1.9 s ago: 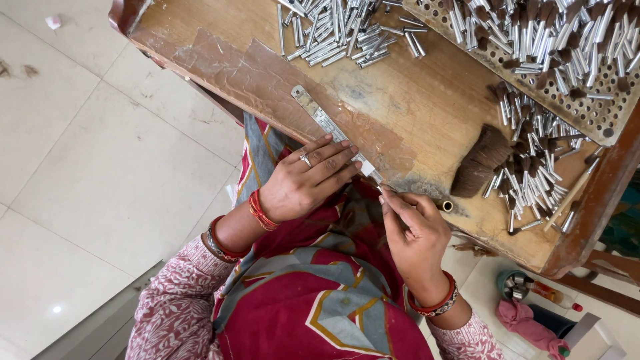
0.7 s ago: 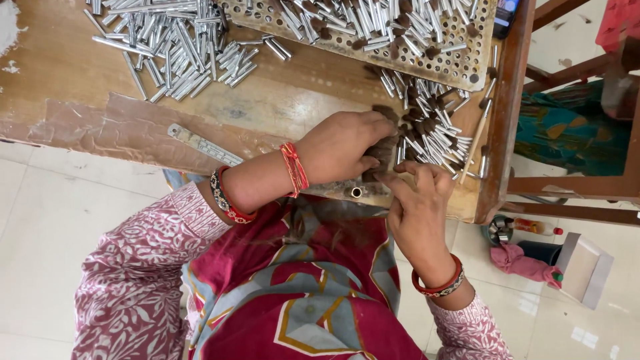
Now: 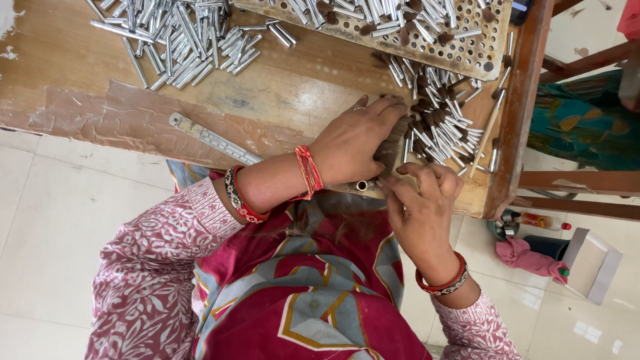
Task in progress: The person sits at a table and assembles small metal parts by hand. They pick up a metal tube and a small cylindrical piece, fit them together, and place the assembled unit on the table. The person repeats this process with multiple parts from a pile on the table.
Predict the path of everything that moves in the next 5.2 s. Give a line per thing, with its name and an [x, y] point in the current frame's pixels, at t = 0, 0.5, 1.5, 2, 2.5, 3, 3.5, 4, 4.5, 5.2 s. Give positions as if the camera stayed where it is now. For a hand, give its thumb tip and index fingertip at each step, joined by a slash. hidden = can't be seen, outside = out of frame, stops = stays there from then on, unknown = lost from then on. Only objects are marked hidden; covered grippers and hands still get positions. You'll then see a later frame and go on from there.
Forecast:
small brass cylindrical cup: [362, 185] [362, 185] [362, 185] [362, 185] [362, 185] [364, 195] [359, 200] [357, 210] [381, 199] [382, 197]
small tuft of brown bristles: hidden [377, 187] [356, 209] [371, 229] [354, 213] [357, 196] [368, 200] [367, 208] hidden hidden
left hand: [377, 166]/[402, 107] [380, 166]/[400, 107] [340, 218]/[338, 199] [355, 226]/[355, 225] [347, 218]/[349, 215] [347, 201]/[358, 186] [348, 207]/[357, 186] [348, 217]/[355, 177] [280, 102]/[270, 92] [262, 96]/[249, 79]
right hand: [391, 189]/[387, 179] [387, 192]/[384, 185] [370, 214]/[369, 205] [363, 236]/[368, 214] [378, 228]/[379, 220] [380, 201]/[379, 192] [366, 215]/[376, 188] [365, 225]/[377, 193] [375, 197]/[381, 184] [372, 192]/[378, 179]

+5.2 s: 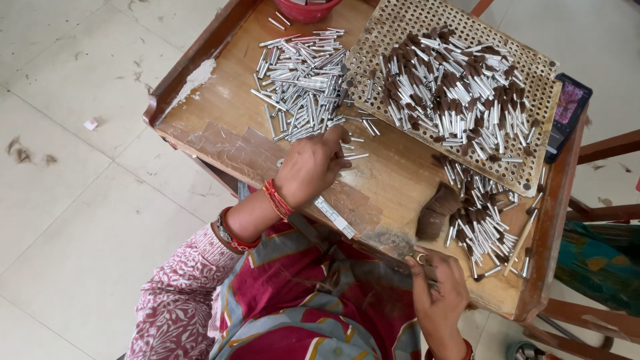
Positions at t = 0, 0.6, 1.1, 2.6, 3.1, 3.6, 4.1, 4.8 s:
small brass cylindrical cup: [421, 259] [414, 260] [414, 263] [408, 253] stops
small tuft of brown bristles: hidden hidden hidden [405, 256] [413, 265] [401, 283] [394, 283] [388, 298]
left hand: [346, 160]/[341, 147] [354, 314]/[353, 305] outside [380, 266]/[381, 253] [385, 275]/[389, 259] [391, 280]/[400, 289] [381, 280]/[384, 280] [382, 296]/[383, 300]
right hand: [408, 258]/[416, 248] [407, 263]/[414, 251] [407, 265]/[413, 253] [402, 264]/[408, 249] [421, 271]/[421, 264] [410, 291]/[411, 282] [405, 296]/[405, 285] [391, 305]/[392, 289]

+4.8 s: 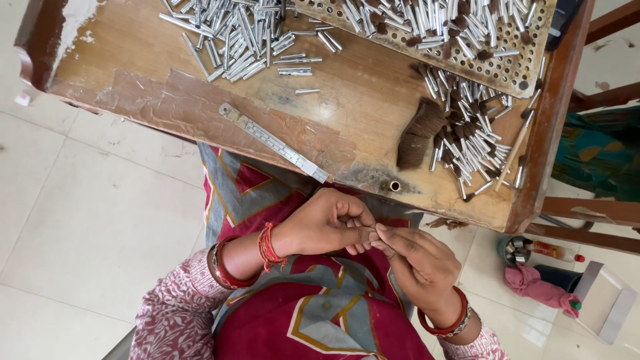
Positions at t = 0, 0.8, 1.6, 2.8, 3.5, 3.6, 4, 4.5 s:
small tuft of brown bristles: [378, 234] [387, 225] [389, 221] [386, 216] [392, 219] [390, 220] [390, 223] [390, 215]
left hand: [371, 233]/[373, 236] outside [370, 205]/[372, 201] [369, 203]/[370, 200] [369, 208]/[369, 199] [369, 210]/[369, 199] [370, 213]/[372, 208] [365, 209]/[365, 203]
right hand: [382, 240]/[381, 226] [400, 231]/[398, 221] [396, 223]/[400, 216] [386, 221]/[391, 204] [389, 233]/[401, 206] [393, 231]/[397, 209] [391, 230]/[396, 211] [375, 237]/[394, 207]

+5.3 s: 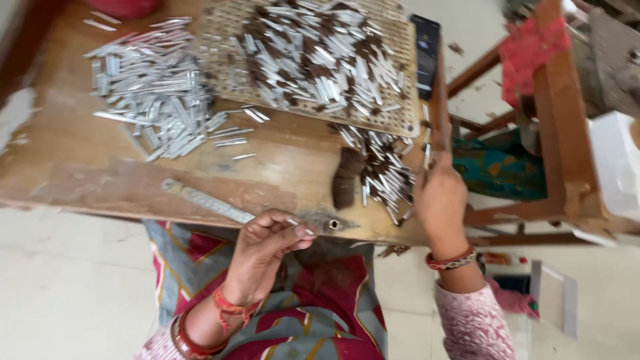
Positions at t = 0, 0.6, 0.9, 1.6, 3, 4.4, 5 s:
small tuft of brown bristles: hidden hidden hidden [298, 208] hidden [270, 228] [286, 231]
silver metal tube: [300, 227] [294, 208] [305, 221] [299, 217] [326, 244] [284, 232] [295, 241]
thin wooden stick with metal tip: [426, 165] [413, 205] [344, 253] [388, 219] [420, 163] stops
left hand: [296, 230]/[297, 222] [284, 215]/[284, 209] [296, 221]/[297, 216] [297, 225]/[299, 212] [320, 255]/[318, 241] [238, 245]/[245, 220] [289, 252]/[288, 242]
right hand: [420, 170]/[435, 161] [401, 209]/[403, 191] [342, 253]/[335, 237] [388, 227]/[379, 210] [330, 244]/[330, 235] [285, 244]/[278, 232] [299, 260]/[300, 250]

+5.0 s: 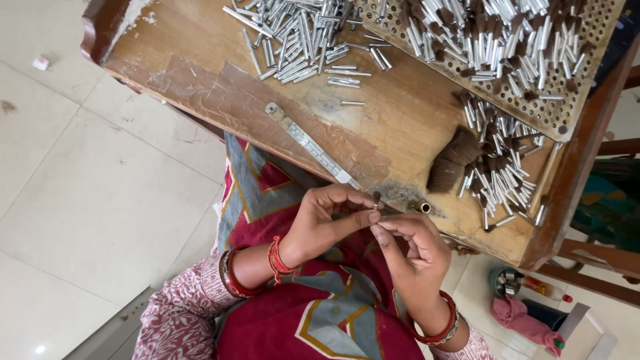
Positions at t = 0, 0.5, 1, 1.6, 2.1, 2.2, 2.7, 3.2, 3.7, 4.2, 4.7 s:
large bundle of brown bristles: [452, 160] [452, 160] [452, 160] [474, 158] [468, 167] [466, 163] [464, 169] stops
small tuft of brown bristles: [377, 196] [421, 202] [468, 209] hidden hidden hidden hidden hidden hidden hidden hidden
silver metal tube: [376, 207] [391, 223] [475, 213] hidden hidden hidden hidden [508, 222] stops
small tuft of brown bristles: hidden hidden hidden hidden hidden hidden hidden hidden [441, 213] [436, 212] [416, 222]
left hand: [372, 219]/[374, 208] [390, 235]/[389, 226] [434, 211]/[441, 186] [468, 147]/[441, 131] [469, 164]/[452, 129] [464, 177]/[464, 127] [441, 184]/[468, 154] [437, 197]/[480, 136] [433, 199]/[476, 140] [452, 186]/[487, 128] [400, 216]/[402, 197]
right hand: [381, 232]/[387, 222] [403, 223]/[402, 217] [486, 209]/[490, 205] [438, 192]/[490, 123] [454, 205]/[483, 160] [465, 217]/[472, 190] [463, 227]/[446, 203] [440, 222]/[444, 212] [444, 221]/[445, 210] [437, 222]/[442, 212] [426, 232]/[430, 222]

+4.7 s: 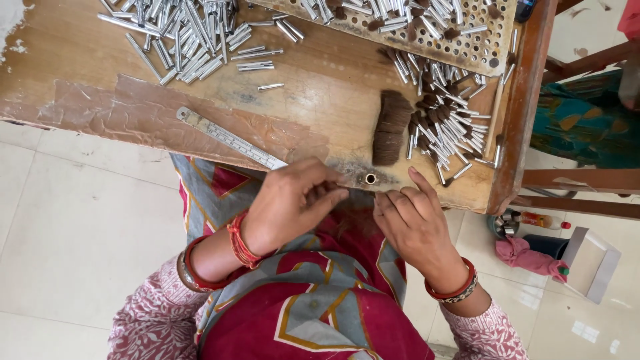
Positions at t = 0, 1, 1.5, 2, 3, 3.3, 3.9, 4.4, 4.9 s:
small brass cylindrical cup: [370, 179] [370, 179] [378, 185] [376, 186] [378, 192] [377, 192] [381, 189] stops
small tuft of brown bristles: [367, 197] [372, 219] [374, 185] [383, 188] [382, 186] [382, 185] [382, 183] [377, 188] [376, 188]
left hand: [343, 197]/[341, 178] [358, 216]/[359, 213] [364, 191]/[374, 176] [364, 193]/[374, 176] [321, 138]/[317, 122] [263, 97]/[270, 85] [372, 211]/[361, 181] [378, 204]/[366, 177] [381, 203]/[370, 177]
right hand: [380, 205]/[379, 194] [386, 222]/[384, 212] [392, 192]/[392, 185] [378, 199]/[389, 173] [378, 191]/[384, 179] [378, 191]/[384, 178] [384, 191]/[387, 177] [385, 197]/[385, 179] [386, 199]/[382, 176]

